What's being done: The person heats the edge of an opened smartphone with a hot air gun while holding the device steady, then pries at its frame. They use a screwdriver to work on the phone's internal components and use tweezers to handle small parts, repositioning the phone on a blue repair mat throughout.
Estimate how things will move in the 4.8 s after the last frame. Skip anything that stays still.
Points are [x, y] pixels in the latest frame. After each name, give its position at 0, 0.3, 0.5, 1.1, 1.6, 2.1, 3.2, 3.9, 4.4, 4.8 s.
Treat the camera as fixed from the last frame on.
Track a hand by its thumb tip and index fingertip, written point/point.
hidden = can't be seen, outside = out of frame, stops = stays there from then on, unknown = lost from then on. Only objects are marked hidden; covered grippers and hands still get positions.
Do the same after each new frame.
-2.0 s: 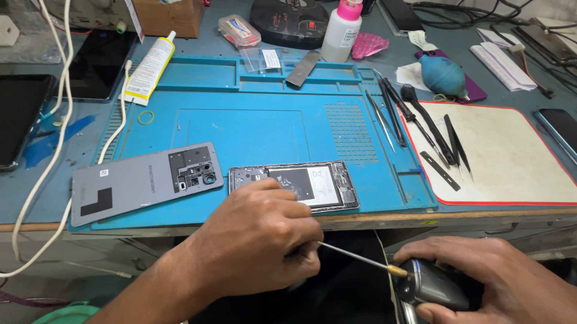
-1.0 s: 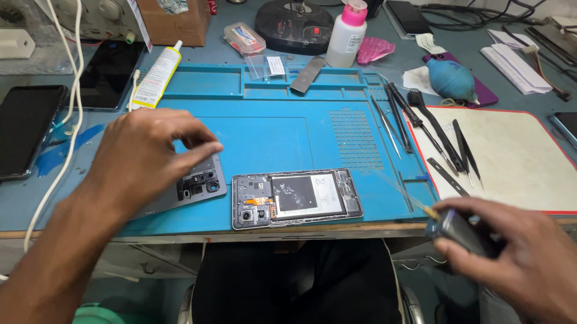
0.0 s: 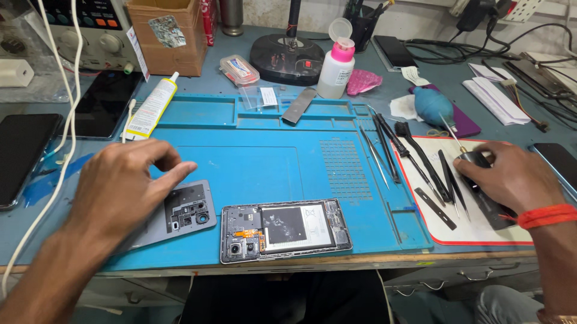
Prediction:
opened smartphone with exposed battery: [285, 230] [285, 230] [285, 230] [303, 217] [322, 200] [323, 202] [325, 208] stops
black precision screwdriver: [399, 147] [399, 146] [396, 139] [441, 101] [369, 115] [322, 167] [322, 182] [327, 184] [323, 196] [325, 195]
left hand: [190, 172]/[170, 174] [209, 183]/[206, 178] [241, 221]/[248, 204] [273, 253]/[279, 185] [291, 237]/[294, 165] [295, 238]/[296, 167] [325, 210]/[315, 150] [289, 241]/[298, 174] [291, 244]/[301, 186] [299, 246]/[308, 198]
right hand: [460, 169]/[485, 159] [408, 145]/[416, 131] [396, 143]/[405, 138] [456, 87]/[459, 89] [375, 108]/[387, 79] [334, 173]/[333, 127] [310, 178]/[319, 157] [334, 190]/[335, 161] [338, 196]/[334, 191] [338, 194]/[340, 181]

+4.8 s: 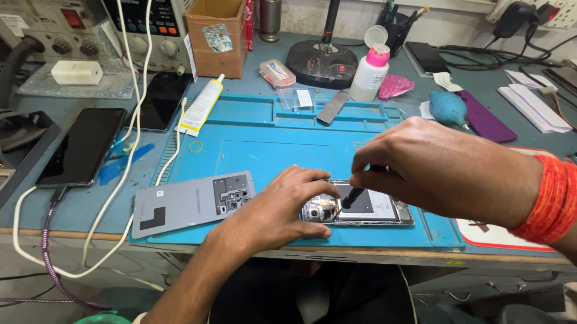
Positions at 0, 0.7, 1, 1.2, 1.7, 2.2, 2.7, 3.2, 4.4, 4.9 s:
gray phone back cover: [194, 204] [194, 204] [194, 204] [194, 204] [194, 204] [205, 197] [254, 125] stops
black precision screwdriver: [360, 188] [354, 169] [354, 167] [354, 168] [355, 167] [349, 172] [350, 171] [353, 168] [351, 156] [348, 161]
left hand: [326, 241]/[336, 196] [322, 236]/[324, 183] [324, 240]/[323, 168] [322, 240]/[320, 169] [273, 239]/[276, 168] [239, 226]/[247, 166] [277, 148]/[295, 95] [304, 160]/[311, 141] [312, 185]/[321, 180] [310, 186]/[319, 179]
right hand: [367, 192]/[369, 180] [360, 171]/[353, 159] [359, 165]/[354, 156] [358, 168]/[357, 158] [352, 168]/[353, 157] [342, 182]/[337, 177] [341, 178]/[341, 172] [350, 183]/[340, 167] [349, 156]/[348, 149] [348, 154]/[354, 155]

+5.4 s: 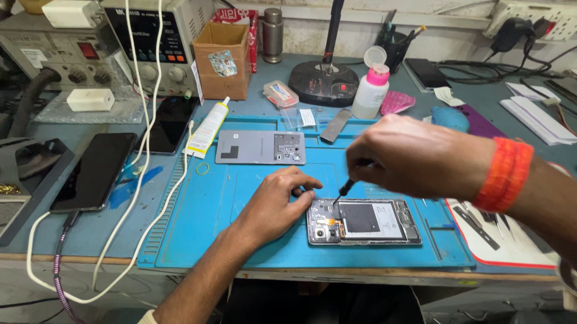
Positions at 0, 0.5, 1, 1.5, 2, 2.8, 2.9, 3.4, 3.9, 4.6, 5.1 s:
black precision screwdriver: [353, 178] [355, 169] [355, 175] [345, 167] [342, 168] [335, 172] [337, 166] [342, 168] [342, 170] [333, 161] [329, 167]
left hand: [312, 195]/[320, 187] [313, 192]/[314, 189] [313, 193]/[316, 187] [322, 205]/[320, 191] [307, 193]/[309, 188] [249, 183]/[251, 178] [239, 187]/[241, 182] [293, 196]/[294, 188] [315, 198]/[323, 193] [310, 200]/[310, 194] [246, 187]/[245, 180]
right hand: [344, 178]/[343, 178] [347, 179]/[327, 155] [367, 175]/[361, 171] [355, 171]/[350, 160] [344, 168]/[338, 157] [331, 173]/[333, 173] [329, 177]/[312, 150] [351, 166]/[362, 162] [347, 166]/[353, 168] [334, 161]/[328, 149] [328, 169]/[326, 158]

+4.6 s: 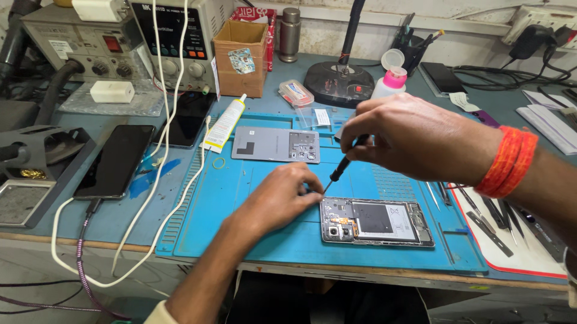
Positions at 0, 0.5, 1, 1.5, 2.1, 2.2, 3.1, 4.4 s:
black precision screwdriver: [346, 162] [342, 168] [340, 166] [344, 173] [344, 170] [343, 174] [340, 167] [342, 173]
left hand: [320, 200]/[320, 193] [257, 183]/[256, 177] [249, 185]/[251, 178] [236, 173]/[246, 169] [315, 196]/[321, 187] [319, 190]/[325, 183] [252, 161]/[253, 153] [169, 152]/[165, 144]
right hand: [348, 162]/[342, 149] [341, 169]/[339, 159] [333, 173]/[320, 167] [336, 174]/[340, 169] [358, 167]/[376, 163] [338, 174]/[337, 169] [322, 178]/[317, 173] [335, 172]/[332, 166]

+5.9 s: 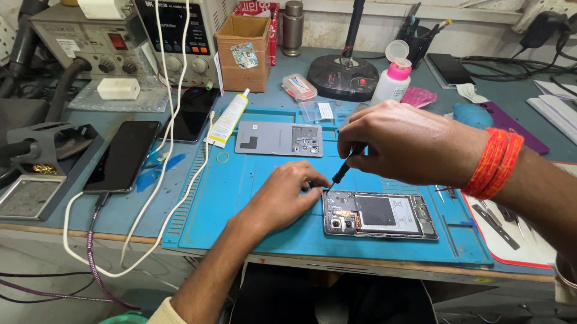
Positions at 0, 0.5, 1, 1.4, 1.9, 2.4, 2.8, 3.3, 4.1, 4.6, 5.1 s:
black precision screwdriver: [346, 166] [351, 162] [351, 171] [347, 169] [353, 168] [352, 173] [355, 171] [352, 183] [341, 179] [340, 188] [344, 189]
left hand: [319, 192]/[327, 185] [326, 196]/[328, 191] [326, 203]/[330, 198] [324, 204]/[331, 199] [324, 203]/[330, 198] [323, 203]/[328, 198] [327, 203]/[330, 196] [324, 202]/[329, 196] [326, 202]/[330, 189] [317, 200]/[326, 195] [328, 212]/[332, 202]
right hand: [352, 164]/[347, 157] [357, 163]/[351, 157] [348, 168]/[366, 166] [336, 180]/[331, 175] [348, 177]/[328, 161] [353, 177]/[349, 170] [361, 170]/[353, 165] [357, 184]/[348, 181] [332, 196]/[318, 188] [337, 195]/[330, 197] [348, 191]/[346, 183]

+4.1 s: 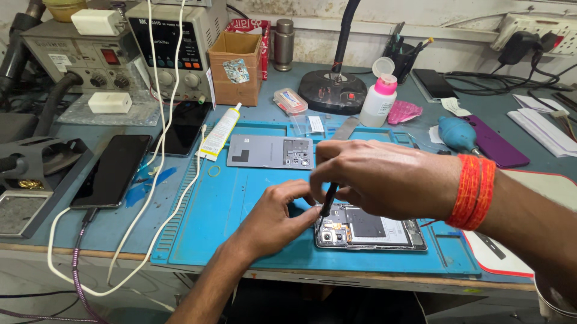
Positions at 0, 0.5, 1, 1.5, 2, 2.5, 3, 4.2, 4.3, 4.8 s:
black precision screwdriver: [332, 192] [331, 200] [335, 201] [335, 195] [337, 194] [339, 192] [363, 195] [336, 211] [332, 209] [337, 212]
left hand: [318, 214]/[322, 201] [309, 212]/[318, 207] [320, 224]/[323, 213] [311, 224]/[317, 223] [310, 223]/[319, 220] [314, 227]/[323, 222] [316, 226]/[326, 217] [324, 215]/[332, 171] [323, 220]/[328, 167] [334, 226]/[335, 163]
right hand: [323, 208]/[309, 200] [328, 207]/[321, 209] [339, 203]/[337, 195] [327, 209]/[318, 201] [332, 210]/[329, 188] [344, 196]/[344, 192] [367, 194]/[362, 188] [338, 203]/[358, 205] [334, 212]/[342, 214] [340, 212]/[353, 197]

